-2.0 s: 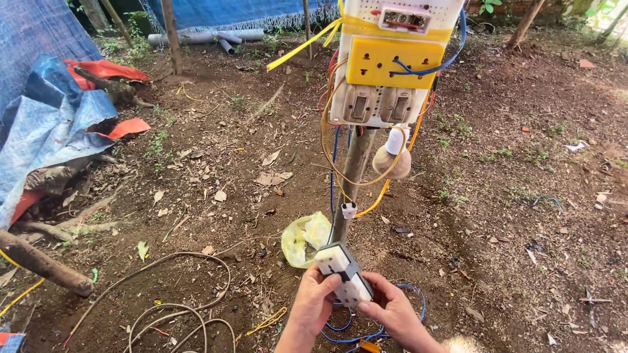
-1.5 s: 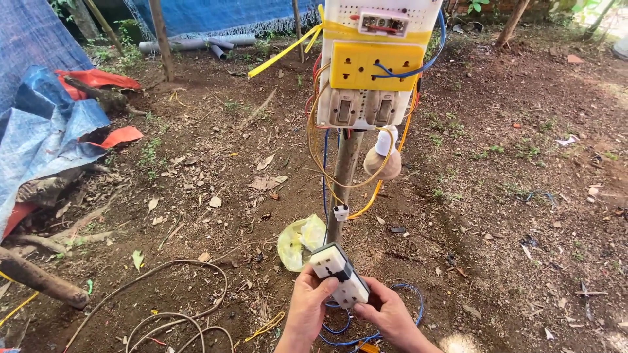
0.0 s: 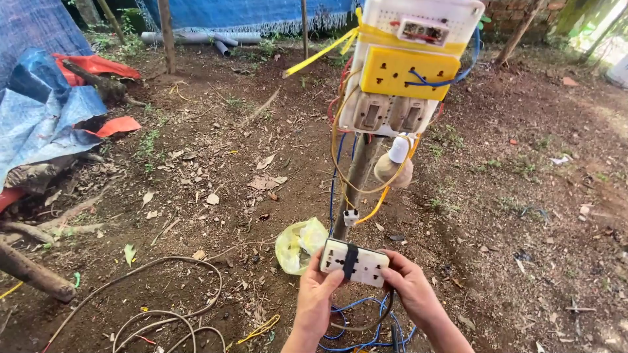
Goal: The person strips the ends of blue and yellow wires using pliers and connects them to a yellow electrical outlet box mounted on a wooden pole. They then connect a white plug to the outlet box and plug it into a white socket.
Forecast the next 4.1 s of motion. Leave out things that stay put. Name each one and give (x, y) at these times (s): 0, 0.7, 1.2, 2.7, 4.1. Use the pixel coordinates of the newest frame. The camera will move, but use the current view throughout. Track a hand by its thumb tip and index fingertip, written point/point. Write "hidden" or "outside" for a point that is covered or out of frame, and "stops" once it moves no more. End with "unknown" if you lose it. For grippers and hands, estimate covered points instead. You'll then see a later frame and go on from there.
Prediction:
white socket block with black tape: (354, 264) (348, 269) (318, 266) (318, 242) (310, 252)
white plug with orange cord: (350, 218) (350, 218) (350, 218) (374, 255) (364, 254)
left hand: (342, 272)/(333, 247) (343, 274)/(323, 247) (316, 260)/(311, 248) (304, 245)/(322, 231) (287, 241)/(320, 220)
right hand: (380, 270)/(374, 255) (369, 284)/(363, 270) (366, 237)/(364, 229) (373, 269)/(373, 256) (361, 267)/(357, 259)

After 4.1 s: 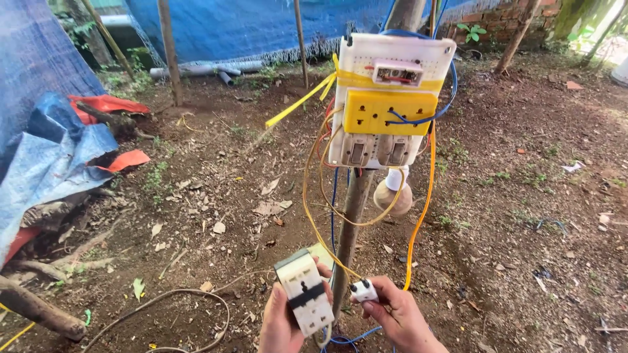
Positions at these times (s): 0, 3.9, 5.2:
white plug with orange cord: (363, 291) hidden (364, 269)

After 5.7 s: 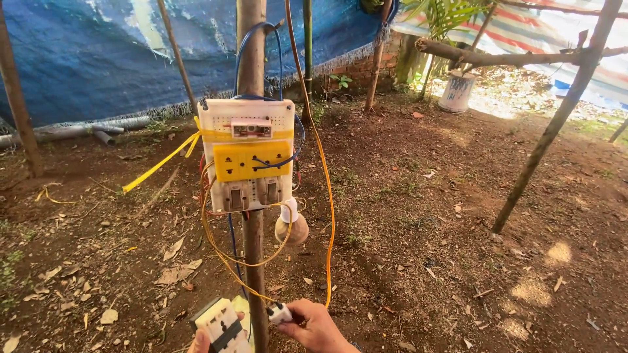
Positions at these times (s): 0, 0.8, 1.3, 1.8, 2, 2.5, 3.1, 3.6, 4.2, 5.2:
white socket block with black tape: hidden (235, 337) (235, 335) (229, 341) (229, 340) (237, 334) (243, 330) (241, 332) (242, 329) (246, 319)
white plug with orange cord: (279, 314) (290, 318) (288, 327) (274, 342) (270, 346) (271, 342) (266, 351) outside outside (268, 341)
right hand: (279, 329)/(280, 317) (286, 333)/(285, 326) (287, 340)/(286, 323) outside/(277, 329) outside/(272, 334) (276, 350)/(274, 332) outside/(273, 338) outside/(267, 340) outside/(267, 339) (283, 343)/(273, 324)

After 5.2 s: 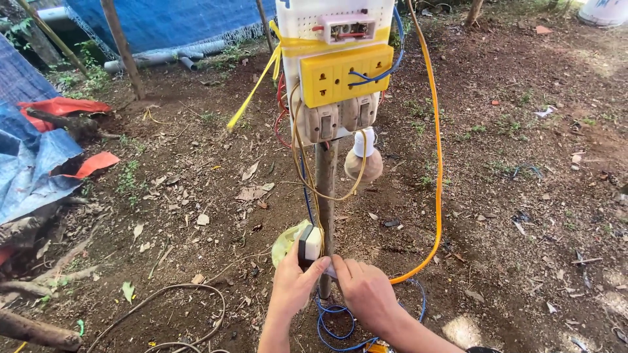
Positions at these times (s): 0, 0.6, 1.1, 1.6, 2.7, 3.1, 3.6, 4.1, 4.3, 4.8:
white socket block with black tape: (312, 247) (313, 252) (312, 263) (310, 265) (308, 262) (309, 259) (307, 257) (308, 251) (308, 250) (308, 242)
white plug with orange cord: (332, 269) (334, 270) (332, 283) (327, 287) (329, 281) (333, 274) (331, 267) (329, 257) (329, 255) (328, 242)
left hand: (330, 257)/(310, 229) (321, 264)/(309, 231) (310, 263)/(319, 239) (314, 271)/(313, 238) (309, 262)/(311, 233) (322, 266)/(308, 228) (320, 267)/(305, 228) (320, 266)/(299, 227) (319, 266)/(299, 227) (320, 260)/(300, 227)
right hand: (345, 274)/(337, 255) (327, 279)/(334, 277) (325, 296)/(333, 282) (316, 300)/(329, 294) (321, 291)/(329, 281) (323, 283)/(334, 275) (326, 282)/(328, 250) (329, 268)/(326, 242) (330, 265)/(326, 240) (327, 250)/(325, 228)

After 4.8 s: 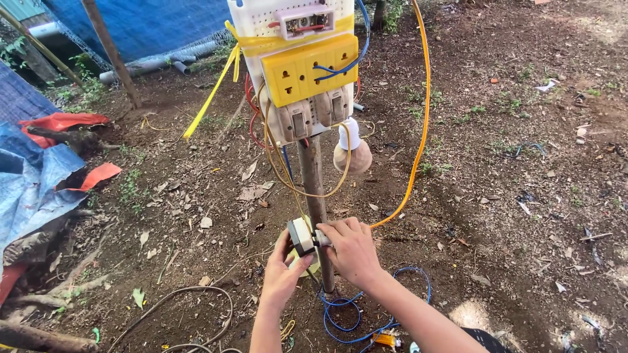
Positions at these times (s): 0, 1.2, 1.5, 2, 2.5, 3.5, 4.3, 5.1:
white socket block with black tape: (302, 238) (298, 266) (298, 266) (301, 246) (298, 245) (293, 265) (297, 285) (302, 298)
white plug with orange cord: (323, 237) (316, 257) (316, 258) (319, 242) (316, 240) (322, 269) (327, 291) (329, 313)
left hand: (314, 256)/(294, 224) (280, 265)/(300, 248) (280, 263)/(300, 247) (311, 264)/(293, 224) (316, 262)/(296, 226) (285, 274)/(296, 240) (288, 290)/(306, 273) (306, 310)/(309, 281)
right hand: (322, 246)/(320, 223) (319, 265)/(308, 245) (318, 264)/(308, 245) (323, 252)/(316, 230) (319, 251)/(313, 229) (312, 283)/(322, 269) (311, 304)/(333, 288) (309, 327)/(332, 309)

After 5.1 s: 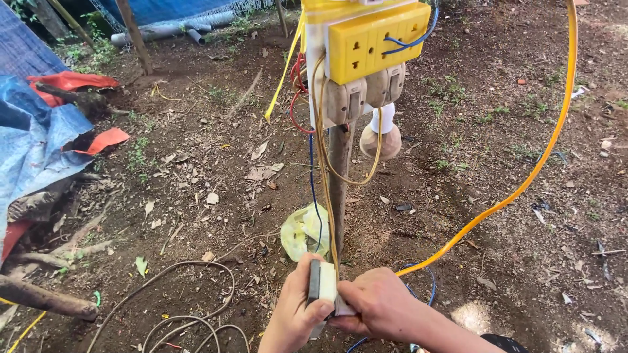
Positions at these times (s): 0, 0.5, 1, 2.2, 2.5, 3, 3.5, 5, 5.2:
white socket block with black tape: (322, 289) (321, 256) (333, 241) (332, 225) (333, 223) (339, 219) (352, 214) (319, 233) (324, 239)
white plug with orange cord: (344, 305) (348, 262) (353, 241) (344, 210) (345, 207) (351, 201) (356, 193) (348, 232) (355, 239)
left hand: (330, 304)/(329, 271) (327, 260)/(326, 227) (345, 266)/(318, 220) (337, 256)/(311, 217) (335, 257)/(310, 218) (313, 251)/(289, 217) (309, 249)/(290, 217) (334, 244)/(304, 210) (334, 252)/(312, 214)
right hand: (326, 318)/(349, 302) (338, 280)/(338, 251) (351, 252)/(346, 226) (352, 229)/(340, 203) (353, 228)/(343, 203) (359, 226)/(355, 205) (348, 254)/(354, 234) (328, 299)/(330, 261) (337, 289)/(356, 245)

